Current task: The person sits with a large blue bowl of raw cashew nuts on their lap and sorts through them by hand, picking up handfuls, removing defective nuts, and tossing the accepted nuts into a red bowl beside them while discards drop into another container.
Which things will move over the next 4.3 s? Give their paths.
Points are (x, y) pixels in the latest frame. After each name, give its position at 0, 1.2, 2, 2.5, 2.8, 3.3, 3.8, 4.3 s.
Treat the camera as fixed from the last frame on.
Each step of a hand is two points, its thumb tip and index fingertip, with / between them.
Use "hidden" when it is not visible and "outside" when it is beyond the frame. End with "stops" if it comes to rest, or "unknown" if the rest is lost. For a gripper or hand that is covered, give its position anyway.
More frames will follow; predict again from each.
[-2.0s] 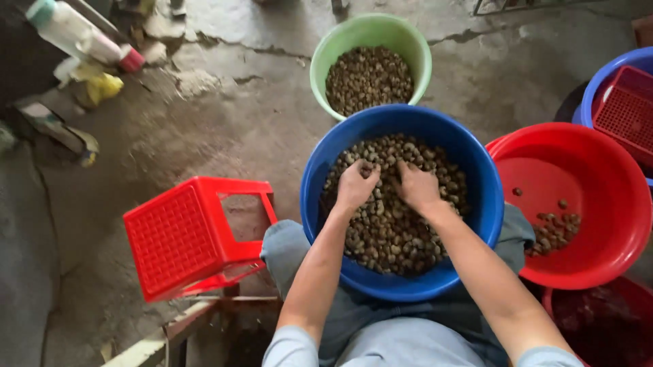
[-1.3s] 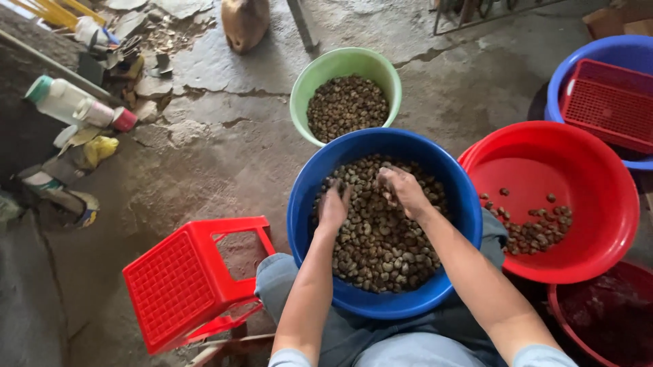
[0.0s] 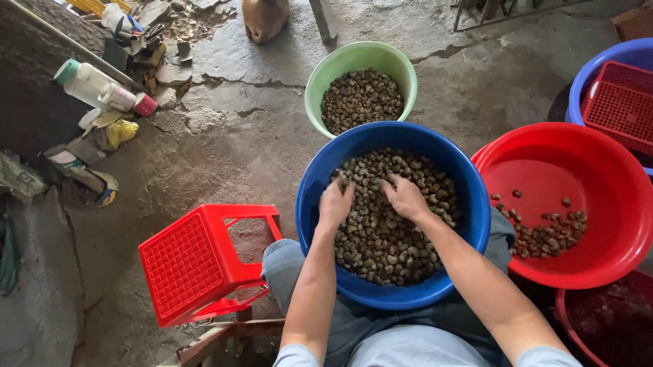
handful of raw cashews: hidden (401, 190) (400, 186) (393, 190) (389, 192) (382, 197) (393, 198) (538, 199)
left hand: (347, 182)/(340, 181) (337, 182)/(342, 190) (357, 186)/(344, 177) (359, 202)/(354, 190) (359, 197)/(354, 185) (377, 187)/(374, 172) (363, 182)/(365, 164) (351, 177)/(351, 169)
right hand: (381, 181)/(388, 177) (398, 164)/(388, 178) (393, 165)/(392, 166) (385, 174)/(390, 164) (380, 180)/(386, 169) (383, 168)/(370, 187) (387, 170)/(391, 185) (555, 181)/(545, 183)

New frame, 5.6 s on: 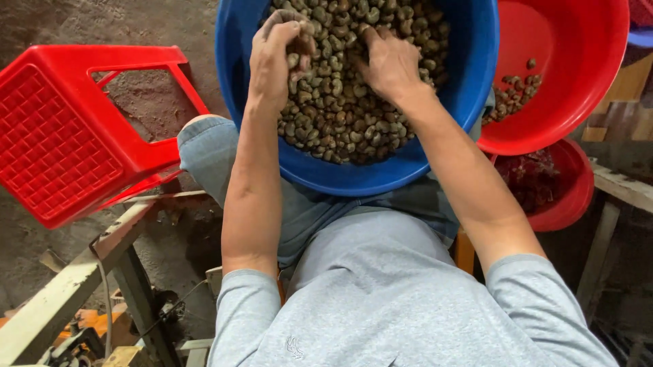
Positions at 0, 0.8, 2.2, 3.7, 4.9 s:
left hand: (295, 25)/(305, 25) (319, 79)/(311, 62) (323, 70)/(327, 60) (313, 111)/(312, 92) (310, 78)/(309, 78)
right hand: (363, 60)/(370, 34) (355, 70)/(362, 45) (355, 65)/(361, 55) (340, 117)/(343, 102) (338, 124)/(338, 101)

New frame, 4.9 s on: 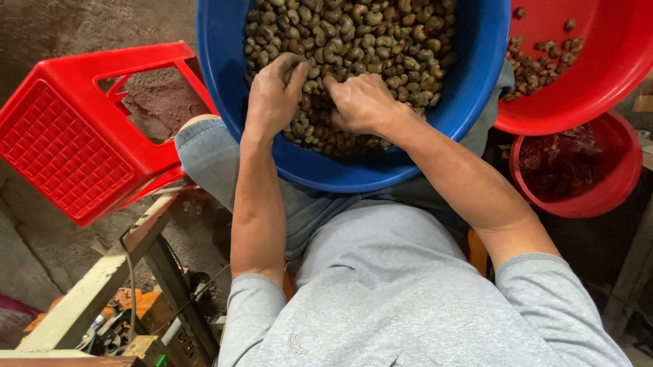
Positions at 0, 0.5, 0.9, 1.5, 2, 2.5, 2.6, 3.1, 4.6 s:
handful of raw cashews: hidden (385, 35) (386, 37) (388, 40) (378, 52) (368, 60) (371, 40) (449, 15) hidden
left hand: (305, 68)/(305, 68) (332, 98)/(330, 76) (328, 65)/(331, 62) (322, 68)/(314, 47) (336, 87)/(326, 64) (364, 21)/(354, 9) (393, 30)/(386, 5) (360, 75)/(355, 53) (321, 28)/(334, 37)
right hand: (341, 113)/(341, 88) (385, 2)/(369, 16) (350, 62)/(350, 51) (385, 5)/(361, 9) (371, 2)/(367, 33) outside/(347, 44) outside/(360, 42) outside (405, 53)/(406, 23)

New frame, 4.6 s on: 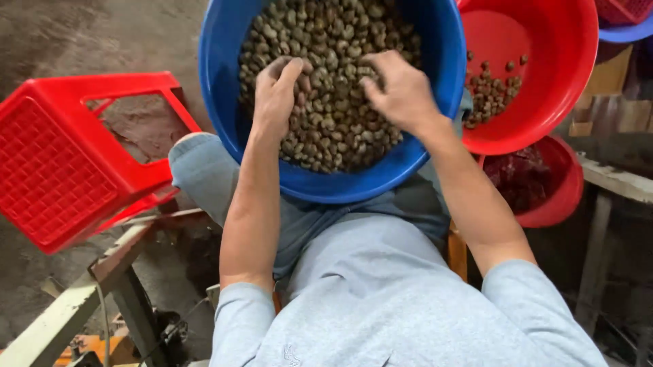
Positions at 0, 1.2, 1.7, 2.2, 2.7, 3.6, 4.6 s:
handful of raw cashews: hidden hidden (369, 55) hidden hidden hidden (404, 86)
left hand: (297, 62)/(309, 70) (310, 68)/(321, 74) (333, 111)/(334, 99) (339, 83)/(336, 81) (324, 65)/(325, 71) (337, 114)/(327, 100) (331, 72)/(332, 79)
right hand: (370, 83)/(370, 58) (352, 75)/(347, 52) (360, 25)/(363, 25) (360, 61)/(372, 51) (354, 54)/(362, 52) (365, 104)/(369, 81) (418, 53)/(388, 69)

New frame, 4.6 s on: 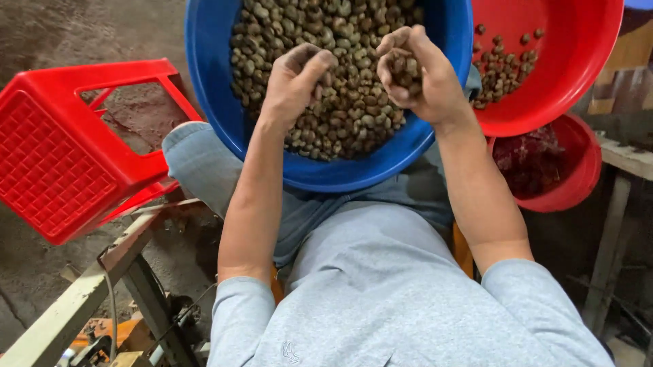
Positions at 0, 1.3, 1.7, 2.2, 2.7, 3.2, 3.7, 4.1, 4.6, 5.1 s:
handful of raw cashews: (404, 70) hidden (384, 74) (365, 77) (348, 80) (334, 82) (374, 71) (533, 33) hidden hidden
left hand: (325, 57)/(327, 65) (304, 46)/(316, 50) (330, 82)/(330, 66) (320, 94)/(323, 71) (313, 46)/(314, 40) (345, 69)/(343, 64) (302, 47)/(306, 47) (348, 107)/(350, 86) (344, 111)/(341, 91) (340, 98)/(337, 88)
right hand: (418, 32)/(386, 52) (359, 72)/(361, 62) (380, 36)/(373, 60) (355, 95)/(354, 80) (337, 59)/(336, 62) (344, 48)/(327, 66) (385, 24)/(365, 31) (565, 7)/outside (527, 32)/(517, 35) (374, 58)/(371, 40)

